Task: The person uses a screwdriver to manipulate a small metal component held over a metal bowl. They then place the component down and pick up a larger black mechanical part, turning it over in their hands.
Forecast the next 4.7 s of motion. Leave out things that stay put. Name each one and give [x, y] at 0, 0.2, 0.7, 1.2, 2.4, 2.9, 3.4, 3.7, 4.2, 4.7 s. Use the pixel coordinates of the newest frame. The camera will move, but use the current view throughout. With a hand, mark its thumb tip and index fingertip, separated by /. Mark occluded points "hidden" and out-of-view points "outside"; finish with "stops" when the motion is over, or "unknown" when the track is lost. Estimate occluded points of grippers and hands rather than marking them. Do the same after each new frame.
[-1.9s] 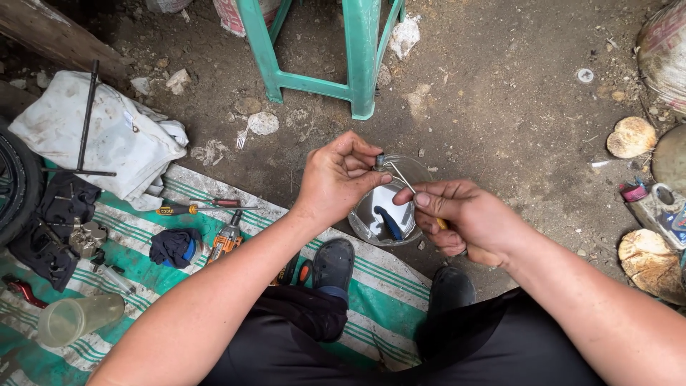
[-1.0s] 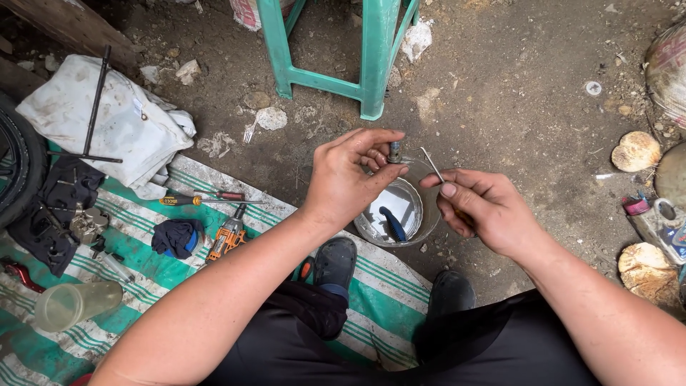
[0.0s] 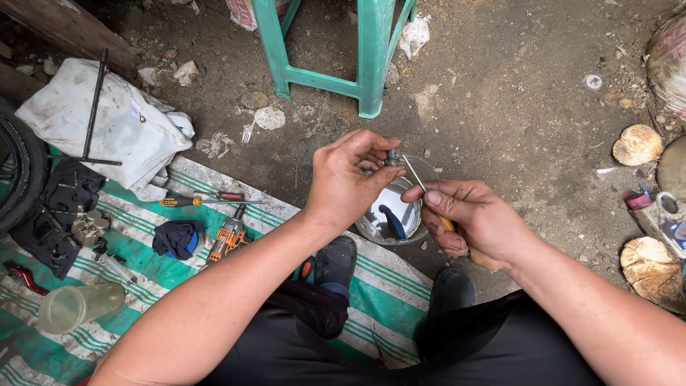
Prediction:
small cylindrical metal component: [392, 158] [389, 156] [395, 157] [390, 161] [391, 161] [396, 167] [395, 164] [382, 156] [384, 161] [373, 158]
left hand: [402, 165]/[395, 142] [401, 163]/[389, 141] [401, 164]/[399, 143] [398, 169]/[392, 146] [399, 169]/[393, 143] [404, 175]/[400, 150] [395, 170]/[399, 137] [390, 165]/[381, 149] [393, 170]/[383, 143] [378, 167]/[373, 137]
right hand: [428, 194]/[410, 198] [424, 194]/[404, 197] [440, 195]/[430, 178] [421, 200]/[407, 198] [424, 198]/[405, 200] [429, 207]/[418, 194] [435, 195]/[427, 183] [441, 193]/[431, 186] [433, 197]/[425, 189] [426, 203]/[418, 200]

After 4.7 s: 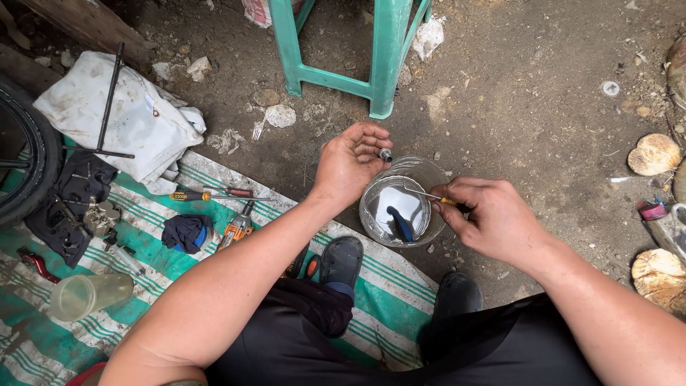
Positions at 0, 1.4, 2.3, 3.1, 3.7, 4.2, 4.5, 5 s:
small yellow-handled screwdriver: [437, 198] [439, 196] [427, 192] [432, 190] [468, 172] [474, 180] stops
small cylindrical metal component: [386, 155] [384, 156] [395, 165] [398, 165] [402, 188] hidden hidden hidden
left hand: [390, 165]/[386, 135] [382, 165]/[390, 146] [395, 171]/[403, 159] [395, 166]/[407, 161] [397, 193]/[405, 186] [408, 215]/[404, 214] [412, 212]/[408, 214] [411, 208]/[411, 208]
right hand: [438, 202]/[430, 199] [433, 197]/[428, 200] [424, 198]/[420, 197] [433, 194]/[428, 197] [464, 180]/[470, 191] [479, 182]/[476, 200] [476, 175]/[472, 193] [478, 178]/[471, 191]

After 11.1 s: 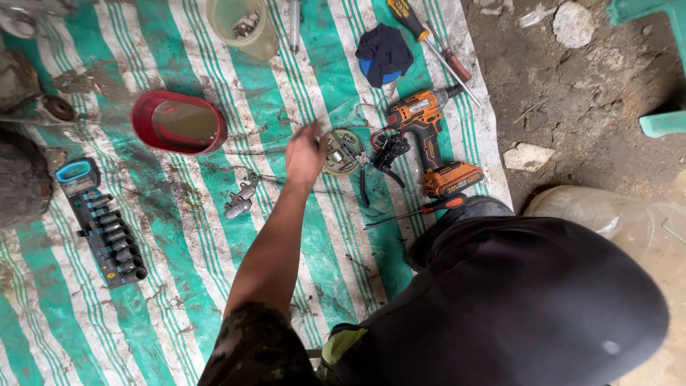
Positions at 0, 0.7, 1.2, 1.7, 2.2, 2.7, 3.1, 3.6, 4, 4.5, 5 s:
small yellow-handled screwdriver: hidden [534, 167] [473, 182] [392, 211] [390, 217] stops
black mechanical part (brake master cylinder): [389, 148] [389, 148] [389, 148] [389, 148] [396, 149] [348, 152] [327, 152] [324, 148] [324, 134] [555, 201] [617, 215]
left hand: [327, 143]/[328, 131] [348, 180]/[344, 151] [319, 184]/[322, 181] [297, 206]/[299, 177] [326, 210]/[325, 191] [356, 200]/[321, 120] [344, 179]/[323, 112] [332, 167]/[317, 113] [334, 153]/[316, 92] [526, 204]/[576, 139] [579, 218]/[638, 152]
right hand: [658, 200]/[645, 181] [568, 181]/[534, 156] [483, 184]/[478, 181] [396, 202]/[400, 196] [397, 151]/[409, 152] [372, 174]/[370, 145] [353, 174]/[352, 145] [346, 168]/[346, 143] [353, 156]/[354, 127] [571, 233]/[596, 198] [632, 247]/[660, 214]

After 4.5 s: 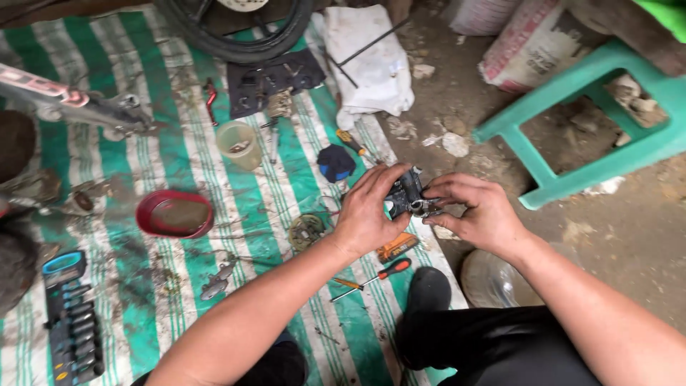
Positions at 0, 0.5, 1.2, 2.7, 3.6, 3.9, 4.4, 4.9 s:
black mechanical part (brake master cylinder): [407, 195] [438, 198] [434, 196] [449, 187] [446, 187] [446, 182] [443, 187] [443, 188]
left hand: [405, 211]/[406, 162] [433, 213]/[435, 166] [427, 214]/[429, 168] [436, 209]/[433, 149] [425, 202]/[428, 144] [429, 205]/[423, 144] [421, 193]/[430, 143] [422, 204]/[428, 145]
right hand: [423, 215]/[424, 190] [455, 219]/[455, 194] [449, 219]/[449, 196] [464, 216]/[484, 179] [460, 214]/[482, 180] [460, 212]/[475, 173] [457, 209]/[478, 180] [456, 214]/[473, 179]

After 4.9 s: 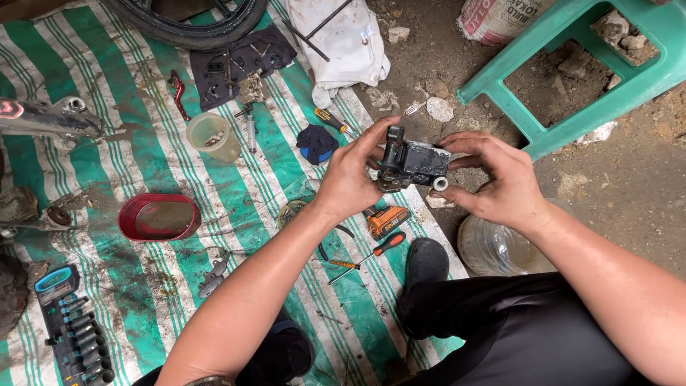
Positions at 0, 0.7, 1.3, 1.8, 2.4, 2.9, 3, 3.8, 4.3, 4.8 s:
black mechanical part (brake master cylinder): [414, 163] [406, 191] [320, 179] [295, 174] stops
left hand: [401, 180]/[397, 117] [299, 209]/[297, 174] [241, 228]/[246, 224] [263, 260]/[261, 246] [260, 234]/[265, 235] [280, 247]/[278, 214] [276, 234]/[277, 203] [247, 248]/[258, 232] [215, 244]/[213, 216] [227, 253]/[224, 229]
right hand: [435, 188]/[449, 148] [429, 211]/[426, 180] [334, 189]/[335, 168] [306, 180]/[307, 165] [329, 177]/[332, 166] [377, 211]/[369, 179] [375, 199]/[366, 174] [401, 178]/[373, 161] [408, 187]/[403, 154] [426, 195]/[419, 172]

